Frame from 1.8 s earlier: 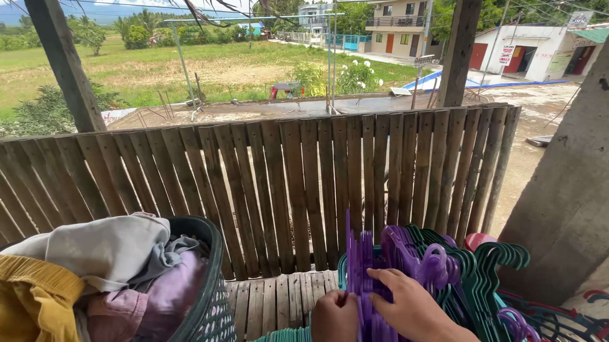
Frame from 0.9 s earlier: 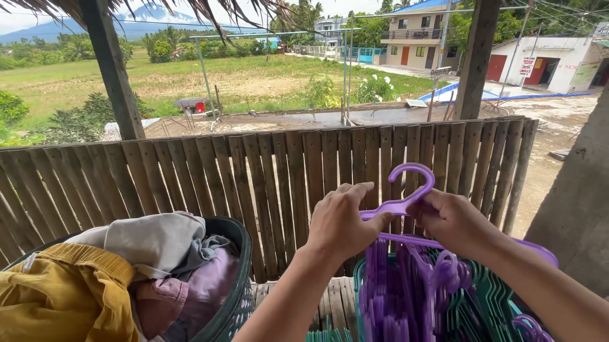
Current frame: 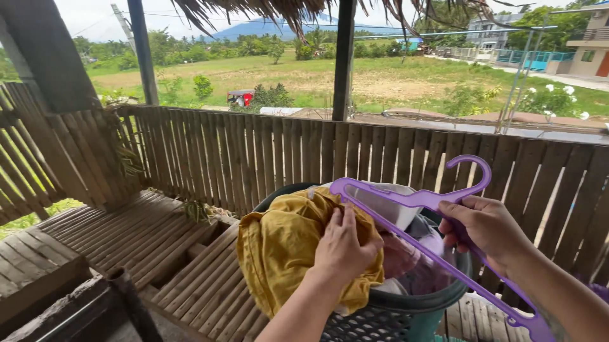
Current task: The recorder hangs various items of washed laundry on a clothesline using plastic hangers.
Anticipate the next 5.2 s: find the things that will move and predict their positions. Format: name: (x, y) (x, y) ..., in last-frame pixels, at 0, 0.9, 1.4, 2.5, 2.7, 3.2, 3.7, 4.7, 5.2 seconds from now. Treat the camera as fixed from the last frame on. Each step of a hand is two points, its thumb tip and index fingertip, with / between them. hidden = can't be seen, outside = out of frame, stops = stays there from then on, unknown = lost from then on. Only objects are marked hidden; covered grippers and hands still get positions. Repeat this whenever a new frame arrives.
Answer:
purple plastic hanger: (428, 200) (353, 170) (307, 176) (247, 153) (226, 145) (107, 268) (73, 287) outside outside
yellow shorts: (295, 247) (284, 252) (279, 281) outside outside outside outside outside outside
left hand: (378, 239)/(345, 202) (306, 263)/(287, 247) (259, 271)/(256, 267) outside outside outside outside outside outside
right hand: (444, 204)/(440, 216) (347, 182)/(345, 182) (307, 184)/(298, 191) unknown

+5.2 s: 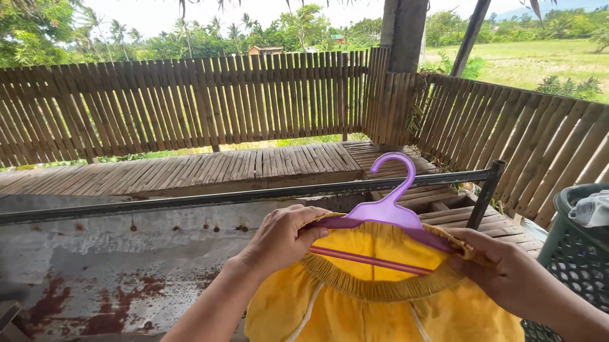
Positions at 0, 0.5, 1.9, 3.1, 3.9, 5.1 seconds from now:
purple plastic hanger: (383, 212) (368, 216) hidden hidden hidden (208, 226)
yellow shorts: (381, 304) (377, 296) hidden hidden hidden (246, 231)
bunch of purple hangers: hidden hidden hidden outside outside (396, 195)
left hand: (323, 232)/(326, 211) (328, 232)/(320, 208) outside outside outside (211, 206)/(204, 184)
right hand: (451, 262)/(441, 234) (452, 271)/(438, 241) outside outside outside (437, 216)/(431, 173)

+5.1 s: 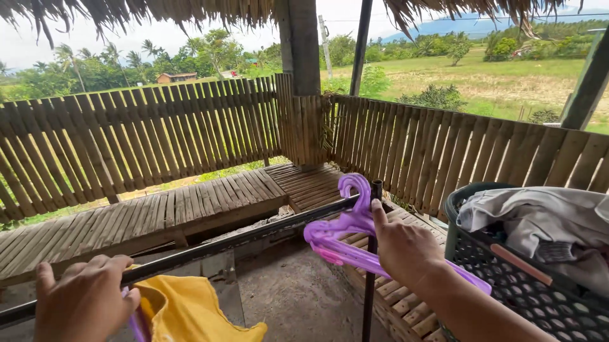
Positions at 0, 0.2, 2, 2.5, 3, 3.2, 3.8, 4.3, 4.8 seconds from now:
purple plastic hanger: (136, 321) (101, 317) hidden hidden (130, 323) stops
yellow shorts: (190, 312) (141, 320) hidden outside stops
bunch of purple hangers: (350, 228) (349, 243) (419, 321) stops
purple plastic hanger: hidden hidden outside outside outside (551, 108) (381, 100) (394, 136) (358, 211)
light grey shorts with dark waistband: (542, 219) (542, 219) (580, 178) (603, 121) (497, 192) (422, 232) outside outside outside
left hand: (138, 292)/(122, 265) (112, 315)/(89, 276) (580, 256)/(507, 201) (596, 218)/(533, 172) (415, 77)/(421, 89) (363, 80)/(375, 95) (327, 208)/(312, 213) (302, 163)/(313, 181) (230, 291)/(225, 284)
right hand: (393, 242)/(378, 200) (392, 258)/(373, 218) (587, 108)/(591, 116) unknown

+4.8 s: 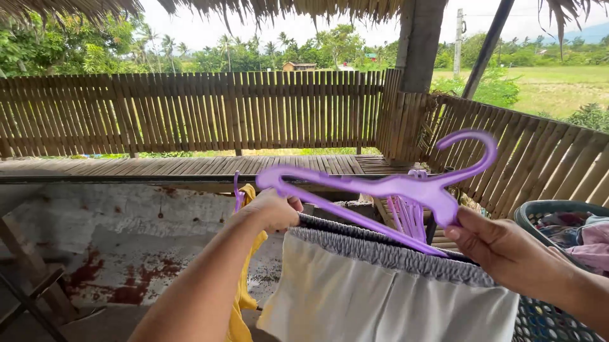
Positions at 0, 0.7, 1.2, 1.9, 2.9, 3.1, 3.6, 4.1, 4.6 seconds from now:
purple plastic hanger: (238, 198) (238, 198) (238, 198) (238, 198) (203, 205) (185, 205) (141, 209) (116, 190) (116, 190)
yellow shorts: (245, 276) (245, 276) (245, 276) (245, 276) (209, 268) (189, 269) (132, 253) (117, 200) (117, 200)
purple plastic hanger: (419, 190) (391, 201) (388, 197) (376, 197) (245, 205) (211, 206) (166, 209) (136, 195) (136, 195)
light grey shorts with dark waistband: (381, 294) (379, 285) (374, 276) (380, 281) (256, 247) (219, 243) (168, 255) (160, 221) (160, 221)
left hand: (299, 222)/(297, 218) (349, 225)/(347, 211) (345, 213)/(347, 201) (299, 225)/(302, 214) (213, 234)/(211, 212) (191, 235)/(193, 212) (154, 232)/(146, 216) (298, 176)/(302, 165) (490, 218)/(488, 208)
right hand: (447, 233)/(437, 228) (428, 229)/(433, 220) (461, 221)/(447, 204) (443, 232)/(432, 227) (266, 250)/(271, 236) (229, 248)/(237, 229) (175, 246)/(189, 231) (346, 178)/(349, 174) (553, 254)/(572, 219)

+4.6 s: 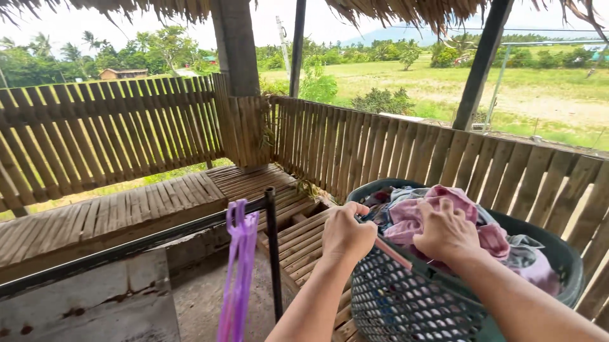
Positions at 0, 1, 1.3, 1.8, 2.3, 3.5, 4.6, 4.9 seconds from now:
bunch of purple hangers: (240, 261) (240, 261) (240, 261) (240, 261) (240, 261) (258, 237) (162, 313) (162, 313)
pink shorts: (442, 219) (432, 260) (433, 247) (437, 257) (321, 290) outside (40, 341) (42, 339)
lilac hanger with crown cutout: hidden hidden hidden hidden hidden hidden (294, 130) (187, 133)
blue-grey garment: (519, 252) (445, 206) (482, 216) (510, 272) (510, 272) hidden hidden hidden
left hand: (370, 224)/(364, 212) (432, 212)/(429, 213) (398, 193)/(398, 196) (384, 227)/(378, 226) (278, 230)/(281, 234) (140, 311)/(136, 317) (106, 202)/(113, 218) (96, 171)/(112, 178)
right hand: (418, 235)/(419, 200) (456, 214)/(448, 213) (507, 204)/(524, 207) (457, 182)/(437, 170) (327, 220)/(313, 212) (286, 253)/(302, 229) (305, 183)/(293, 184) (183, 192)/(165, 199)

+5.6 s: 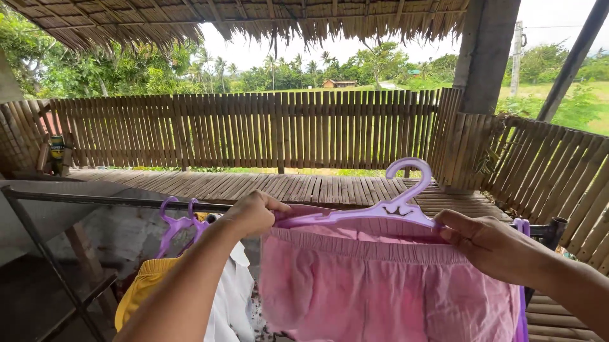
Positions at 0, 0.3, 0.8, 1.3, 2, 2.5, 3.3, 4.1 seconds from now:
pink shorts: (381, 285) (392, 286) (400, 287) (382, 256) (347, 290) (262, 275) hidden hidden
lilac hanger with crown cutout: (395, 211) (375, 198) (382, 209) (397, 192) (353, 231) (250, 260) hidden hidden
left hand: (265, 219)/(287, 212) (314, 214)/(326, 214) (336, 221)/(343, 216) (337, 198)/(351, 190) (345, 228)/(333, 205) (254, 225)/(264, 192) outside outside
right hand: (437, 234)/(431, 229) (422, 211)/(421, 206) (432, 232)/(437, 226) (448, 230)/(449, 225) (379, 274)/(368, 270) (298, 268)/(308, 249) outside outside

